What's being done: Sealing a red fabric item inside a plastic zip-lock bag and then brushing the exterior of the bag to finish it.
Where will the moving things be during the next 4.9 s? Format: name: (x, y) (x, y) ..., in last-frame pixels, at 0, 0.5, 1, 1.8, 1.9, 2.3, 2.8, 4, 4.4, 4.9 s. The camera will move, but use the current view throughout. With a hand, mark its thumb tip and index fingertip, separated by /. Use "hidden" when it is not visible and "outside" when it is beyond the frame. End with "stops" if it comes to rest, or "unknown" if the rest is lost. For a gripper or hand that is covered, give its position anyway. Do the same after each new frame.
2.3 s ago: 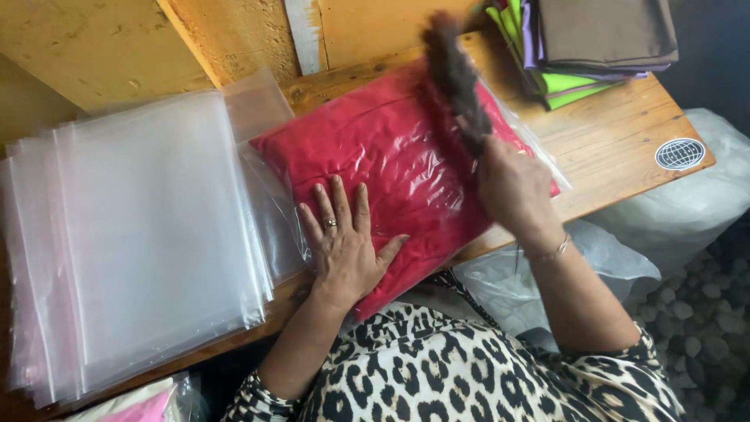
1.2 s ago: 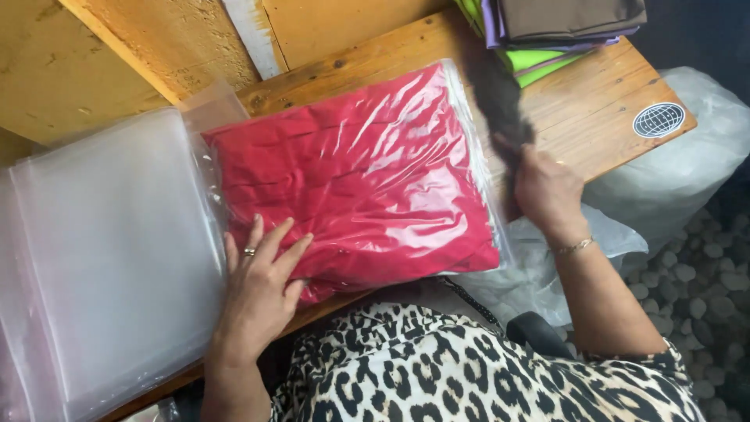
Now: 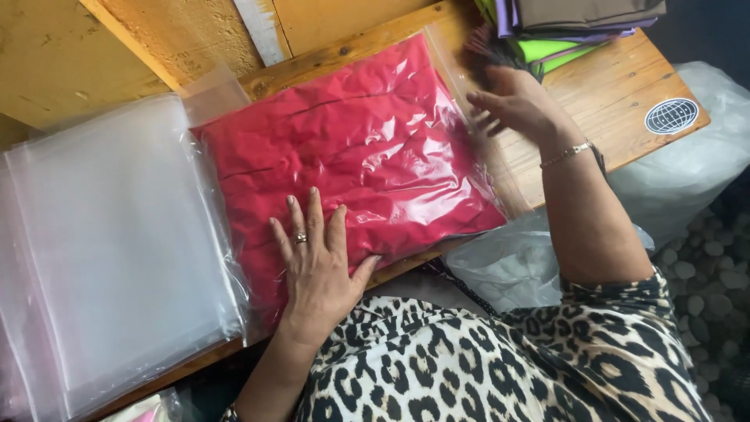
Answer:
red fabric in clear zip-lock bag: (346, 176) (352, 168) (351, 168) (344, 168) (342, 169) (345, 165) (348, 165) (351, 180) (348, 232) (348, 227)
dark feather duster: (516, 76) (516, 76) (541, 108) (502, 116) (465, 117) (385, 150) (343, 201) (516, 220) (516, 220) (523, 98)
left hand: (378, 260)/(341, 202) (386, 252)/(347, 201) (347, 246)/(294, 183) (360, 244)/(301, 187) (354, 252)/(287, 192) (354, 258)/(293, 191) (360, 252)/(291, 194) (414, 281)/(402, 252) (376, 252)/(327, 198) (350, 280)/(298, 232)
right hand: (468, 98)/(482, 74) (511, 187)/(520, 197) (540, 117)/(549, 128) (500, 116)/(509, 113) (464, 128)/(471, 126) (411, 176)/(404, 155) (382, 216)/(378, 193) (468, 63)/(461, 61) (366, 157)/(370, 98) (532, 96)/(557, 74)

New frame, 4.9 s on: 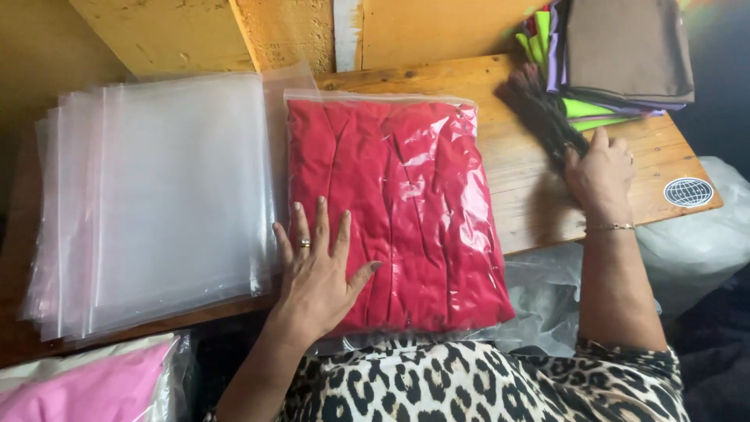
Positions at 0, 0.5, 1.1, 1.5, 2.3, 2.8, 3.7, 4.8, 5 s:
red fabric in clear zip-lock bag: (393, 213) (401, 192) (400, 187) (399, 186) (402, 182) (404, 188) stops
dark feather duster: (565, 138) (394, 224) (444, 142) (445, 127) (400, 175) (494, 141) (403, 200) (509, 132) (509, 132)
left hand: (382, 263)/(350, 207) (410, 246)/(362, 193) (412, 245)/(367, 190) (408, 247)/(363, 194) (410, 246)/(371, 197) (408, 244)/(363, 187) (406, 242)/(365, 194) (355, 184)/(304, 170) (353, 174)/(303, 169)
right hand: (567, 147)/(591, 134) (432, 236)/(419, 219) (457, 164)/(452, 165) (453, 139)/(454, 130) (434, 196)/(421, 181) (498, 155)/(500, 154) (436, 230)/(423, 202) (521, 201)/(518, 210) (504, 207)/(507, 221)

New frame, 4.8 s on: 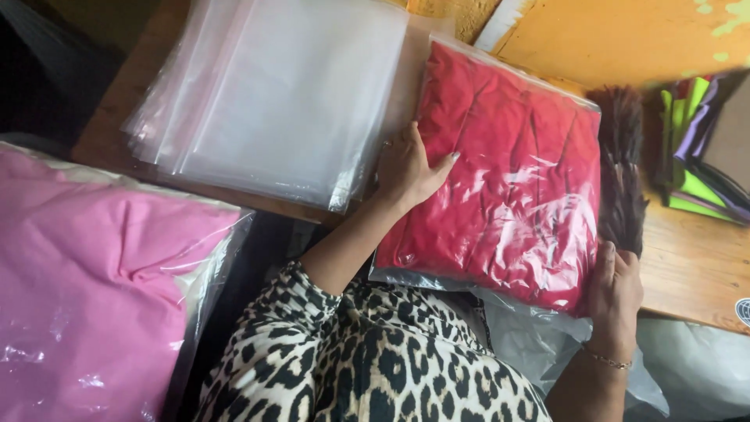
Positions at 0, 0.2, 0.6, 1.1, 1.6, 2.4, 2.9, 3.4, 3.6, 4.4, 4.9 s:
red fabric in clear zip-lock bag: (498, 182) (500, 184) (503, 194) (503, 181) (496, 158) (519, 166) (519, 176) (517, 172) (518, 170) (529, 182) (523, 183)
dark feather duster: (621, 173) (621, 173) (621, 173) (621, 173) (621, 173) (485, 165) (638, 188) (603, 166) (617, 171) (483, 186) (645, 189)
left hand: (457, 157)/(413, 123) (461, 146)/(411, 121) (476, 159)/(427, 136) (453, 131)/(419, 113) (507, 225)/(459, 196) (486, 229)/(476, 175) (487, 227)/(477, 176) (477, 238)/(467, 180) (503, 190)/(489, 135) (523, 177)/(513, 126) (519, 180)/(499, 115)
right hand: (611, 245)/(594, 254) (593, 243)/(579, 258) (580, 256)/(579, 257) (619, 253)/(624, 242) (559, 209)/(599, 173) (519, 208)/(511, 176) (630, 195)/(634, 197) (600, 183)/(602, 179) (606, 185)/(616, 178) (512, 214)/(509, 186) (634, 202)/(642, 202)

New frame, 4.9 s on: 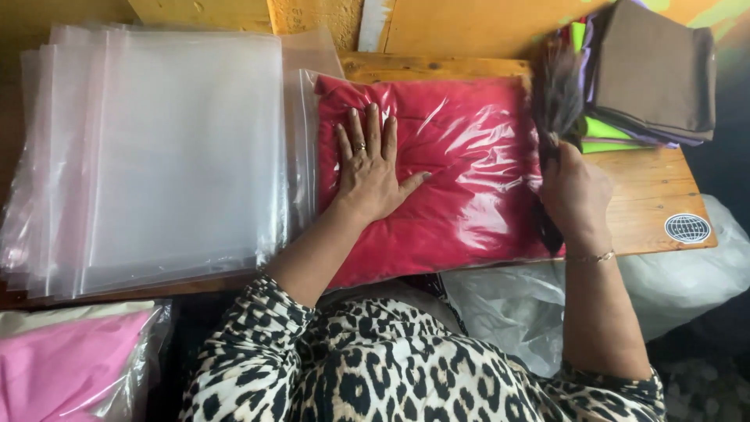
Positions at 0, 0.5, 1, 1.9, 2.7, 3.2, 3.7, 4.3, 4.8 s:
dark feather duster: (551, 147) (533, 140) (437, 142) (557, 149) (550, 147) (528, 135) (555, 138) (423, 190) (591, 215)
left hand: (429, 178)/(391, 119) (424, 167)/(386, 112) (409, 164)/(368, 99) (419, 165)/(385, 107) (422, 168)/(391, 118) (416, 161)/(380, 120) (414, 144)/(393, 105) (372, 78)/(363, 55) (423, 109)/(380, 86)
right hand: (544, 163)/(552, 159) (533, 149)/(538, 152) (458, 169)/(453, 151) (553, 167)/(558, 168) (548, 156)/(548, 158) (523, 144)/(532, 138) (552, 203)/(568, 193) (508, 260)/(503, 224) (643, 304)/(655, 263)

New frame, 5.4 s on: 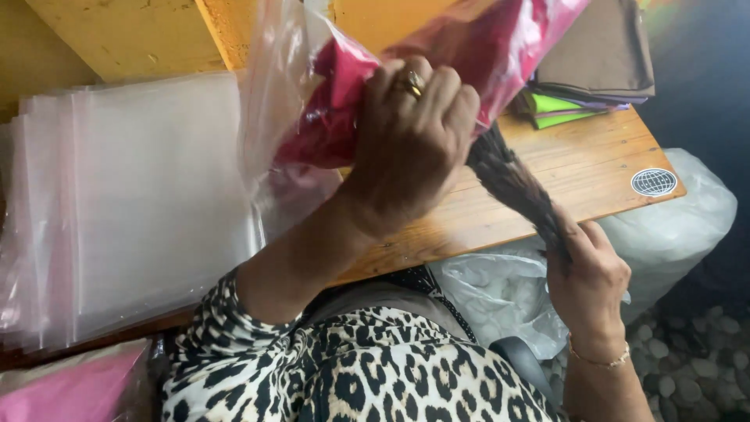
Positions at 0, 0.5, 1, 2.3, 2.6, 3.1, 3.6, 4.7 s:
red fabric in clear zip-lock bag: (422, 76) (374, 144) (367, 151) (394, 151) (390, 161) (394, 160) (390, 161) (366, 166)
dark feather duster: (506, 176) (615, 166) (493, 131) (372, 178) (500, 125) (448, 142) (508, 119) (500, 141)
left hand: (456, 100)/(446, 109) (419, 260)/(412, 219) (408, 228)/(381, 176) (421, 226)/(383, 183) (423, 231)/(392, 172) (417, 235)/(377, 161) (397, 247)/(414, 200) (415, 205)/(377, 157)
right hand: (556, 242)/(556, 206) (643, 239)/(647, 211) (522, 199)/(524, 169) (445, 236)/(427, 203) (510, 177)/(510, 153) (482, 214)/(473, 179) (512, 187)/(530, 172) (506, 206)/(508, 193)

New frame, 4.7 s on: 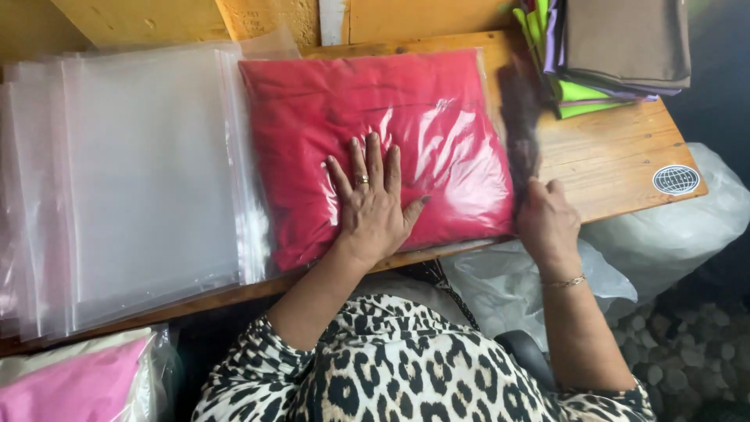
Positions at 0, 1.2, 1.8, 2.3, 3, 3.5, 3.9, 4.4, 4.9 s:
red fabric in clear zip-lock bag: (381, 152) (371, 154) (375, 160) (374, 158) (373, 156) (379, 156) (380, 157) (372, 166) (401, 183)
dark feather duster: (521, 129) (403, 129) (383, 147) (318, 151) (363, 166) (360, 183) (507, 113) (516, 174) (627, 147)
left hand: (431, 197)/(393, 143) (416, 223)/(366, 144) (412, 226)/(367, 144) (404, 233)/(358, 144) (399, 214)/(359, 141) (402, 202)/(365, 142) (442, 224)/(396, 152) (452, 207)/(384, 157) (414, 202)/(433, 192)
right hand: (523, 198)/(526, 185) (455, 204)/(446, 169) (448, 220)/(435, 191) (398, 229)/(388, 206) (434, 241)/(422, 211) (430, 262)/(417, 228) (498, 165)/(514, 171) (509, 219)/(519, 219) (590, 230)/(601, 221)

